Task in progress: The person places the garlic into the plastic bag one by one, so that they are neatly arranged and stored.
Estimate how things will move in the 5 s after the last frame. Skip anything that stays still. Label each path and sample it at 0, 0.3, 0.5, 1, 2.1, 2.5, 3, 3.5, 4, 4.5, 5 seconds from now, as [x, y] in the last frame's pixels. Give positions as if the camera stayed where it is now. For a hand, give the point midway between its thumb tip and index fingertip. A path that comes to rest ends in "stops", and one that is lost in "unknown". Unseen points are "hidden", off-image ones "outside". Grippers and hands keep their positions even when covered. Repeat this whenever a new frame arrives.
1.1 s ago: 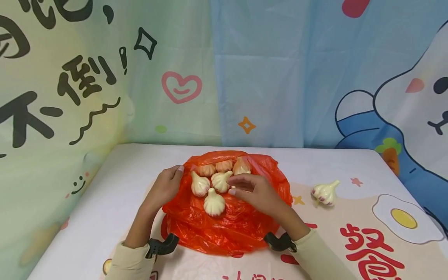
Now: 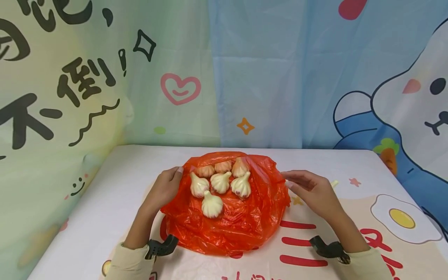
white garlic bulb: [322, 194] [322, 194] [322, 194] [322, 194] [323, 190] [315, 184] [297, 179] [270, 185] [254, 190] [239, 201] [235, 205]
right hand: [288, 177] [313, 170] [325, 167] [341, 166] [328, 175] [320, 170] [300, 166] [274, 173] [256, 178] [240, 190] [236, 195]

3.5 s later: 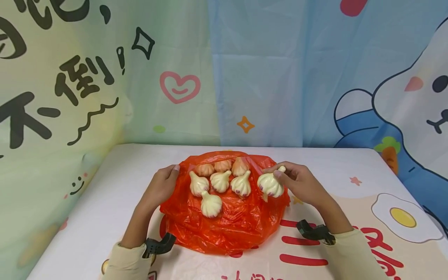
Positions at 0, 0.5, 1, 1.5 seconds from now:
white garlic bulb: [270, 184] [254, 189] [239, 201] [235, 204]
right hand: [274, 172] [256, 177] [240, 189] [236, 194]

